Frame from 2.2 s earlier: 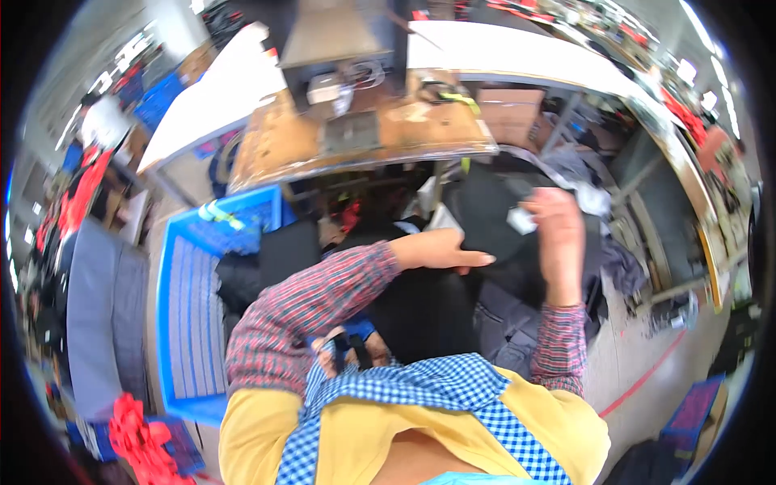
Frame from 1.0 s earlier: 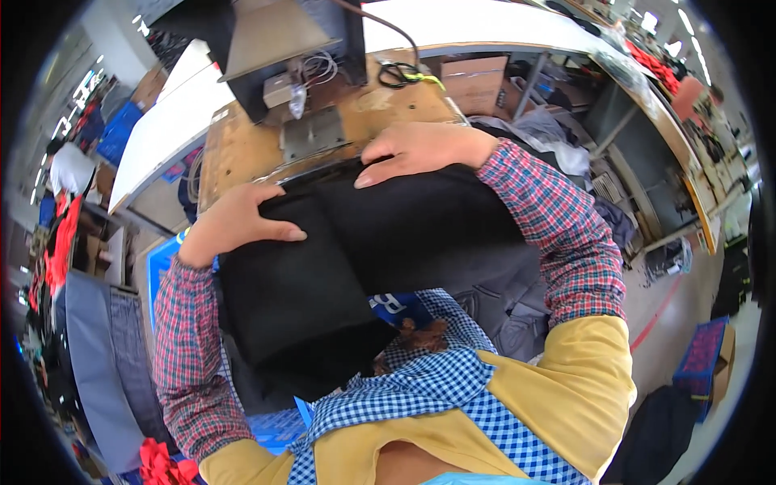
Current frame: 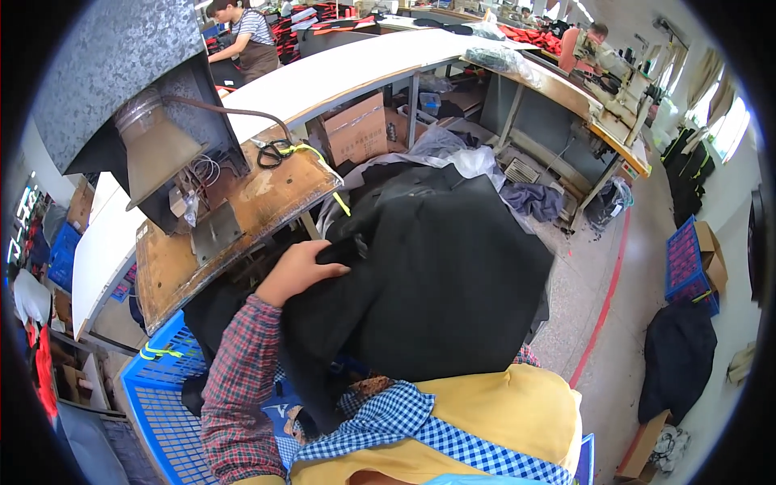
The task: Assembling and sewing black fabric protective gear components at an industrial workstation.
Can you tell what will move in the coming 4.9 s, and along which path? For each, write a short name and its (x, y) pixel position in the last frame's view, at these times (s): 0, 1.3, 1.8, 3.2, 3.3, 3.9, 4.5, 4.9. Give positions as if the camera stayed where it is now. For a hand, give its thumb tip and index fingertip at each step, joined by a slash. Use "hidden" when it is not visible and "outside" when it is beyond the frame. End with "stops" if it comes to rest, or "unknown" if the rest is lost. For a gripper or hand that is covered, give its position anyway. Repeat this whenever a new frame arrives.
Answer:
black fabric panel 1: (449, 279) (327, 279) (278, 240) (280, 215) (287, 207) (422, 184) (408, 221) (408, 221)
black fabric panel 2: (313, 339) (238, 363) (196, 318) (188, 311) (181, 316) (228, 362) (261, 370) (270, 374)
left hand: (344, 272)/(334, 258) (233, 312)/(214, 305) (202, 266)/(196, 263) (160, 247)/(149, 250) (154, 255)/(145, 259) (178, 321)/(180, 330) (229, 346)/(220, 342) (244, 352)/(232, 351)
right hand: (419, 212)/(390, 207) (261, 256)/(281, 250) (226, 215)/(240, 211) (242, 155)/(252, 159) (259, 144)/(268, 146) (474, 164)/(486, 169) (263, 354)/(253, 342) (345, 278)/(356, 259)

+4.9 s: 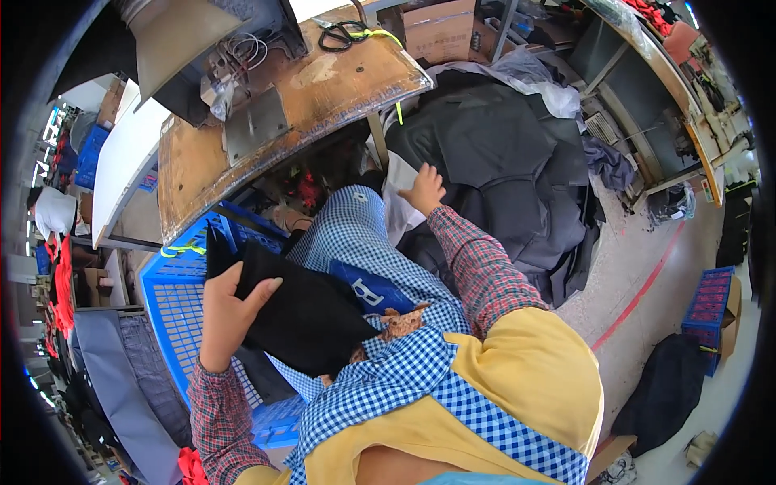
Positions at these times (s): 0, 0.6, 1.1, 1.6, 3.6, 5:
black fabric panel 2: (303, 309) (308, 311) (306, 309) (305, 312) (281, 314) (426, 264)
white sheet: (400, 200) (391, 192) (381, 190) (391, 175) stops
left hand: (275, 281)/(260, 277) (282, 278)/(267, 276) (281, 279)/(266, 277) (276, 278)/(259, 282) (249, 277)/(240, 270) (389, 313)/(394, 286)
right hand: (402, 188)/(418, 169) (383, 159)/(383, 150) (360, 149)/(363, 140) (501, 178)/(520, 175) (292, 293)/(282, 279) (531, 168)/(526, 141)

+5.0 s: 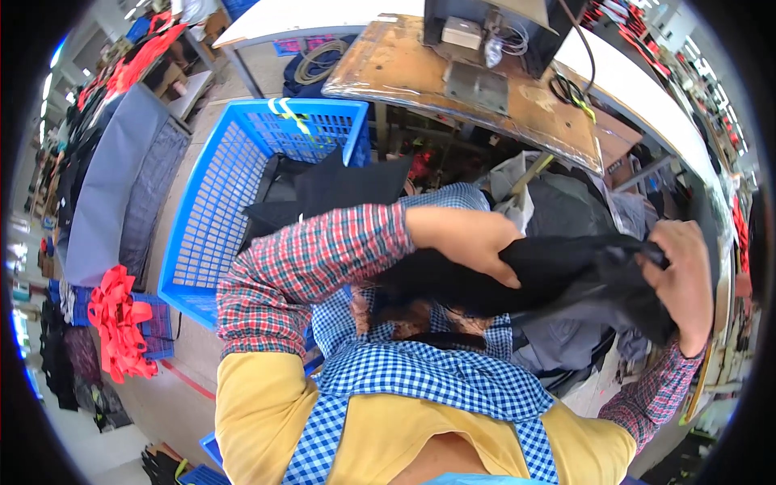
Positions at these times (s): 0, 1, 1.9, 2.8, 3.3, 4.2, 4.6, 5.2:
black fabric panel 2: (564, 273) (538, 301) (541, 196) (525, 163) (527, 157) (530, 148) hidden hidden
black fabric panel 3: (339, 194) (437, 290) (399, 141) (393, 111) (396, 103) (390, 86) (408, 132) (621, 237)
left hand: (513, 289)/(518, 275) (460, 274)/(468, 251) (415, 109)/(424, 103) (420, 76)/(426, 75) (422, 68)/(432, 67) (402, 52)/(409, 49) (434, 90)/(432, 84) (524, 250)/(520, 238)
right hand: (649, 262)/(661, 244) (505, 268)/(488, 248) (500, 138)/(503, 113) (503, 106)/(491, 80) (506, 103)/(499, 80) (531, 92)/(526, 69) (589, 126)/(591, 105) (700, 193)/(715, 165)

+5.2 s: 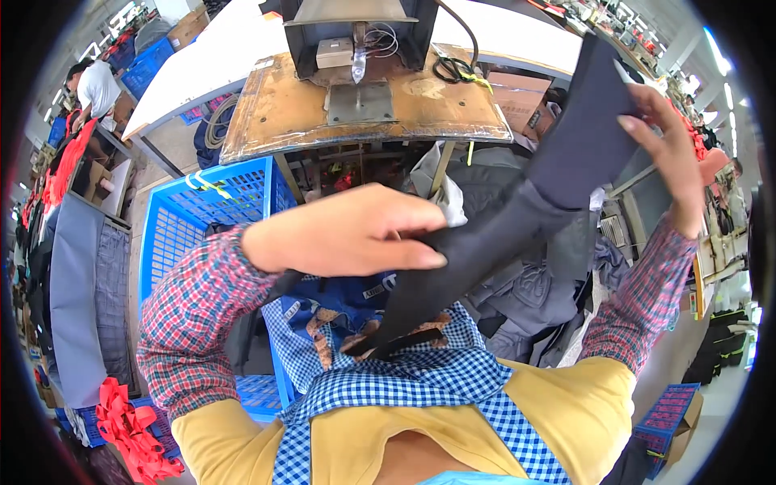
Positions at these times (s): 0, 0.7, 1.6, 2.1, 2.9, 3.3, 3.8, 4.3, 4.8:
black fabric panel 3: (515, 218) (500, 217) (553, 164) (429, 283) (429, 283) (473, 277) (425, 301) (429, 166) (423, 123)
black fabric panel 4: hidden hidden (438, 294) (384, 298) (382, 301) (396, 289) (366, 299) (299, 214) (298, 153)
left hand: (428, 261)/(425, 248) (422, 235)/(422, 223) (481, 240)/(447, 224) (420, 260)/(394, 251) (410, 264)/(389, 251) (420, 244)/(399, 234) (386, 263)/(369, 235) (317, 167)/(306, 147) (321, 123)/(313, 120)
right hand: (617, 119)/(627, 83) (520, 189)/(512, 166) (538, 226)/(535, 218) (500, 406)/(499, 424) (447, 246)/(419, 227) (476, 231)/(471, 217) (431, 245)/(419, 225) (394, 152)/(397, 135) (389, 118)/(382, 116)

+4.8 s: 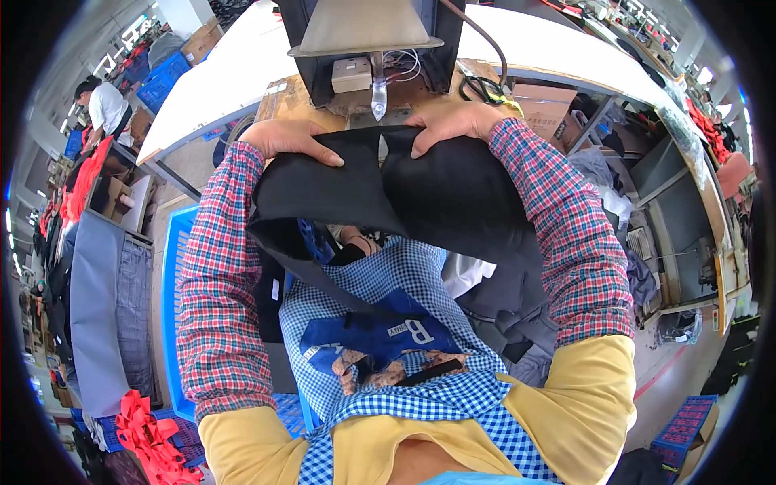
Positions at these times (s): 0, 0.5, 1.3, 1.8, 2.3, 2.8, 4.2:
black fabric panel 3: (458, 194) (447, 178) (446, 173) (542, 179) hidden hidden hidden
black fabric panel 4: (318, 194) (308, 182) (316, 179) (297, 203) (384, 262) (481, 324) (478, 331)
left hand: (340, 163)/(333, 154) (339, 149)/(335, 146) (336, 134)/(332, 128) (312, 151)/(313, 147) (391, 192)/(374, 180) (406, 309)/(385, 281) (415, 281)/(387, 262)
right hand: (415, 154)/(407, 149) (414, 138)/(406, 136) (412, 128)/(406, 126) (556, 134)/(542, 116) (475, 209)/(461, 196) (644, 213)/(637, 155) (474, 254)/(483, 229)

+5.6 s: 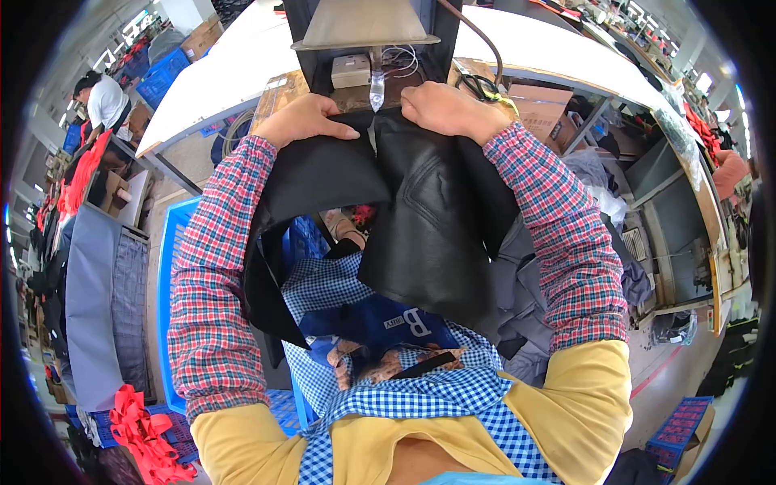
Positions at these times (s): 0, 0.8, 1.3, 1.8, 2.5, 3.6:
black fabric panel 4: (430, 218) (436, 212) (469, 156) (590, 216) (571, 241) (571, 241)
black fabric panel 5: (313, 188) (317, 179) (264, 192) (308, 263) (399, 302) (465, 285)
left hand: (355, 135)/(339, 126) (353, 126)/(334, 114) (281, 121)/(268, 125) (298, 200)/(293, 195) (351, 258)/(343, 252) (406, 304)/(408, 294)
right hand: (405, 105)/(414, 105) (406, 100)/(414, 101) (511, 91)/(511, 94) (628, 262)/(629, 257) (420, 290)/(414, 263) (552, 299)/(551, 321)

